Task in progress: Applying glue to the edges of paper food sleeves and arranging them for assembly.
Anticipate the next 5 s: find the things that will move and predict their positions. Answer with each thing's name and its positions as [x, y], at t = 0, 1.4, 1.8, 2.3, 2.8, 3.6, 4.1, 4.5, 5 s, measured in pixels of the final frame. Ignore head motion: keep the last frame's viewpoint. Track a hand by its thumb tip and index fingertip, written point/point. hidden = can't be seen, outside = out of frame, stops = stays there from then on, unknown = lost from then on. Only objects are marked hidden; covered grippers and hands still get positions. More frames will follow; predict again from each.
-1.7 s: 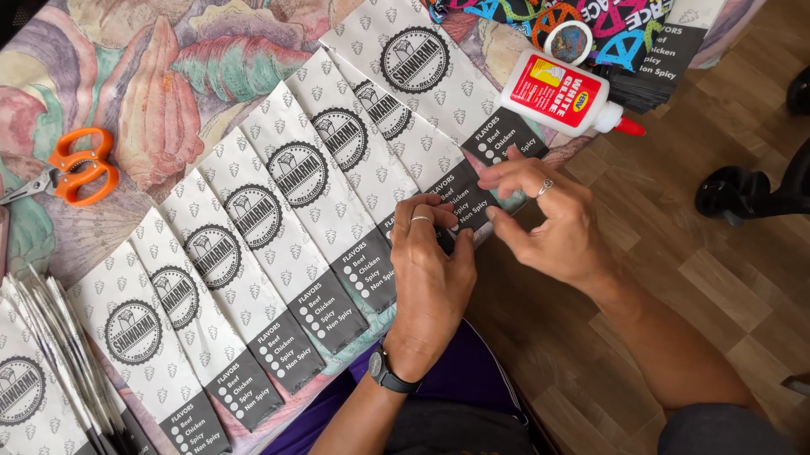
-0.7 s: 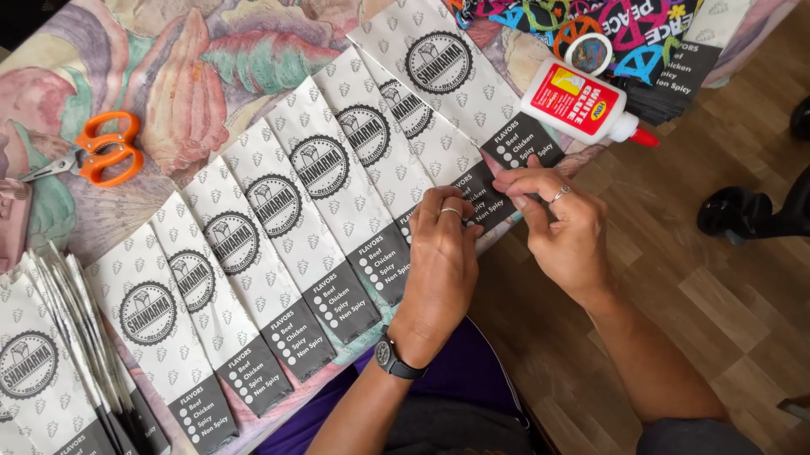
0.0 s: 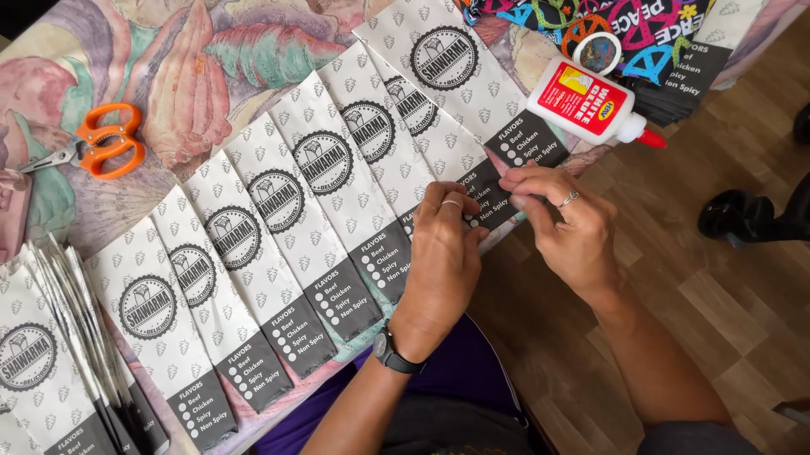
shawarma paper sleeve: [445, 147] [499, 175] stops
shawarma paper sleeve: [390, 167] [401, 167] [400, 167] [399, 167] [399, 166] [400, 167] [401, 167] [412, 142] [416, 135]
left hand: [488, 232]/[475, 220] [449, 276]/[448, 265] [446, 273]/[448, 270] [445, 262]/[438, 268] [452, 255]/[441, 255] [452, 263]/[440, 256] [449, 264]/[444, 258] [418, 295]/[433, 274] [406, 306]/[399, 290]
right hand: [508, 190]/[510, 191] [483, 248]/[474, 237] [487, 241]/[477, 236] [474, 233]/[482, 233] [460, 232]/[470, 229] [468, 220]/[470, 224] [470, 220]/[466, 222] [478, 220]/[461, 207] [428, 286]/[417, 268]

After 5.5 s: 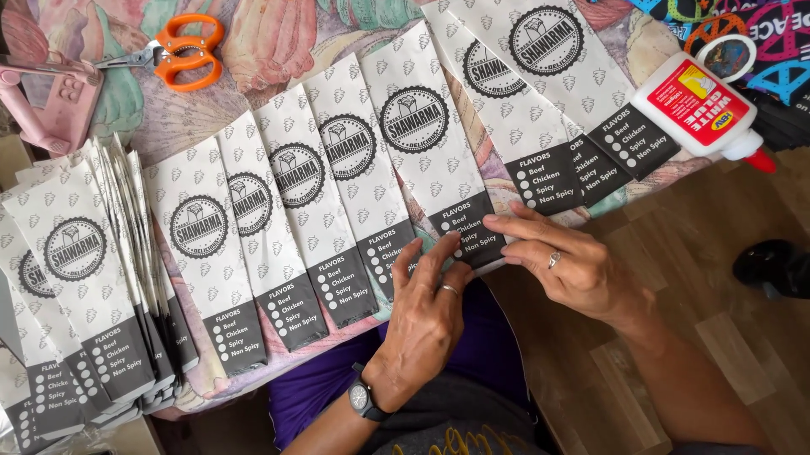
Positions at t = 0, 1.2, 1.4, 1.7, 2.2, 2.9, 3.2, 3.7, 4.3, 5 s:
shawarma paper sleeve: [429, 154] [427, 153] [424, 152] [425, 151] [424, 153] [426, 130] [430, 138] stops
shawarma paper sleeve: [362, 185] [362, 185] [362, 185] [362, 185] [362, 185] [363, 178] [400, 161] stops
left hand: [459, 273]/[463, 265] [474, 262]/[455, 251] [468, 263]/[455, 253] [467, 263]/[458, 252] [485, 257]/[461, 251] [445, 291]/[410, 243] [454, 282]/[437, 239] [441, 295]/[435, 279] [431, 276]/[433, 281] [432, 283]/[427, 262]
right hand: [507, 253]/[502, 247] [490, 236]/[498, 234] [472, 241]/[491, 231] [489, 229]/[493, 228] [482, 238]/[492, 233] [497, 226]/[489, 210] [458, 281]/[457, 262] [472, 270]/[469, 263] [470, 257]/[470, 263] [468, 250]/[466, 241]

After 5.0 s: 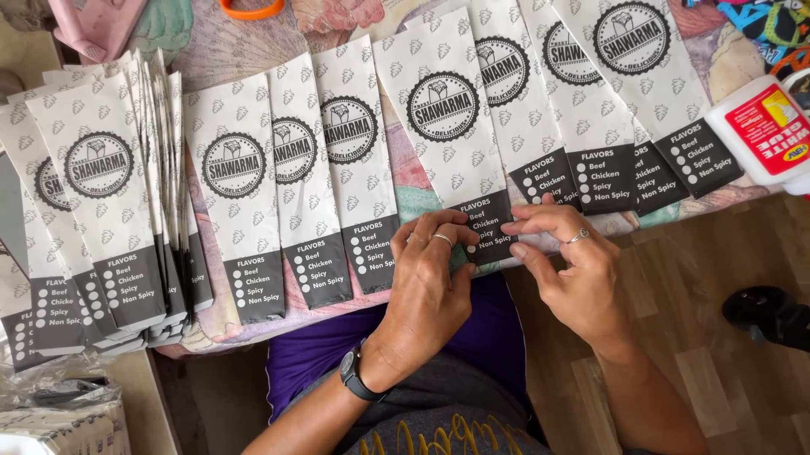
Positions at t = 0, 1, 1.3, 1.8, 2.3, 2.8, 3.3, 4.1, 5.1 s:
shawarma paper sleeve: [454, 140] [453, 139] [454, 140] [460, 143] [514, 114] stops
shawarma paper sleeve: [357, 171] [357, 171] [357, 171] [357, 171] [428, 146] stops
left hand: [469, 267]/[472, 245] [473, 258]/[472, 239] [487, 249]/[472, 235] [463, 265]/[477, 245] [508, 261]/[478, 203] [453, 279]/[454, 263] [450, 277]/[450, 266] [449, 265]/[444, 252] [471, 262]/[448, 248]
right hand: [516, 240]/[519, 230] [498, 241]/[515, 228] [500, 241]/[516, 230] [519, 246]/[508, 231] [560, 224]/[553, 196] [486, 269]/[483, 255] [492, 262]/[487, 255] [481, 245]/[486, 243] [474, 247]/[481, 240]

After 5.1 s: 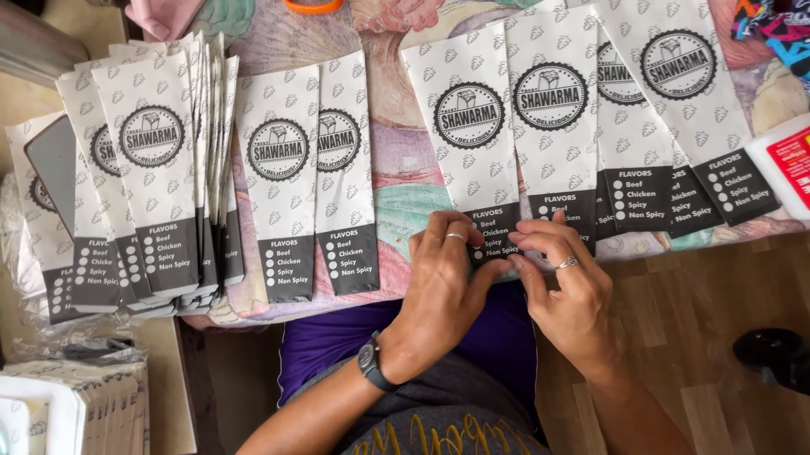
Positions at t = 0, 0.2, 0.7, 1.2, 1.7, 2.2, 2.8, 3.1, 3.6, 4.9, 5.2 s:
shawarma paper sleeve: [476, 149] [472, 150] [465, 156] [511, 147] stops
shawarma paper sleeve: [343, 177] [343, 177] [352, 175] [453, 156] [448, 160] [448, 158] [447, 158] [447, 157] [447, 157] [511, 134] [508, 138]
shawarma paper sleeve: [281, 185] [281, 185] [281, 185] [281, 185] [281, 185] [281, 185] [281, 185] [281, 185] [281, 185] [423, 160] [421, 161]
left hand: [500, 266]/[480, 249] [490, 268]/[479, 250] [434, 252]/[404, 212] [473, 287]/[463, 233] [457, 290]/[455, 279] [452, 272]/[451, 274] [449, 273]/[443, 255] [477, 264]/[449, 248] [453, 269]/[447, 251] [482, 287]/[455, 221] [439, 293]/[437, 266]
right hand: [508, 250]/[516, 243] [513, 250]/[515, 246] [518, 257]/[501, 255] [507, 267]/[504, 254] [488, 279]/[489, 268] [489, 266]/[492, 267] [490, 255]/[488, 248] [490, 257]/[487, 248] [476, 259]/[484, 246] [530, 246]/[510, 232] [461, 283]/[459, 260]

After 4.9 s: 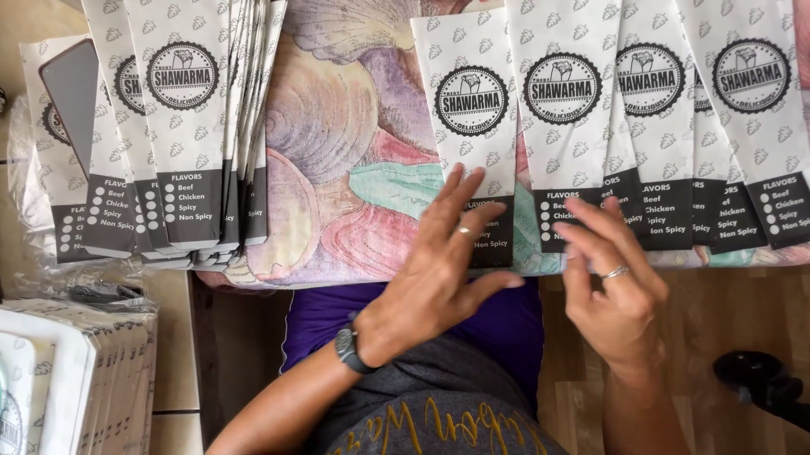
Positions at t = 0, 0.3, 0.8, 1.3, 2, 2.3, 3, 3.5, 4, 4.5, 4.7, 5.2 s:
shawarma paper sleeve: [476, 139] [472, 140] [477, 141] [478, 141] [480, 140] [481, 143] [491, 144] [494, 147] [489, 147] hidden hidden hidden
stack of shawarma paper sleeves: hidden hidden hidden hidden hidden hidden hidden hidden hidden [616, 126] [615, 121] [591, 114]
left hand: [518, 278]/[500, 207] [471, 279]/[474, 252] [464, 277]/[468, 266] [470, 259]/[463, 268] [474, 254]/[464, 244] [476, 258]/[464, 239] [494, 259]/[467, 237] [467, 265]/[473, 239] [495, 245]/[458, 161] [563, 182]/[502, 108] [612, 191]/[553, 112] [605, 181]/[545, 126]
right hand: [574, 242]/[557, 226] [494, 272]/[498, 248] [511, 269]/[507, 263] [508, 254]/[509, 259] [500, 250]/[500, 236] [501, 248]/[501, 236] [524, 257]/[517, 246] [528, 257]/[519, 245] [692, 200]/[769, 144] [693, 163]/[770, 125] [619, 161]/[692, 108] [592, 158]/[661, 101]

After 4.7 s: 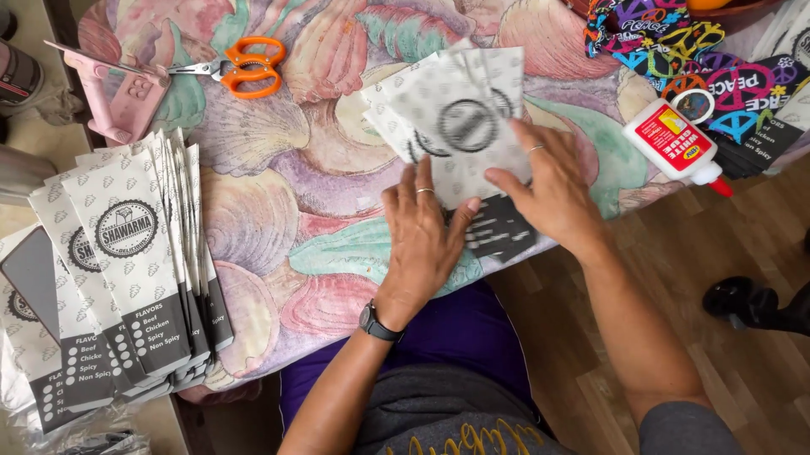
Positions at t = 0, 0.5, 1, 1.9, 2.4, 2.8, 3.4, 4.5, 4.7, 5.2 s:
stack of shawarma paper sleeves: [468, 149] [450, 150] [441, 143] [414, 191] [449, 185] [455, 191] [455, 193] [453, 197] [453, 197] [458, 201]
left hand: [481, 200]/[422, 158] [468, 196]/[421, 169] [467, 207]/[409, 179] [372, 202]/[318, 156] [378, 200]/[350, 140] [399, 199]/[366, 151] [404, 197]/[373, 158] [403, 198]/[372, 164] [397, 198]/[372, 165] [403, 203]/[371, 156]
right hand: [488, 175]/[521, 122] [470, 179]/[498, 124] [475, 176]/[483, 133] [498, 213]/[466, 182] [538, 212]/[558, 163] [557, 210]/[586, 153] [583, 191]/[588, 186] [584, 180]/[584, 175] [582, 182]/[575, 176] [563, 203]/[564, 170]

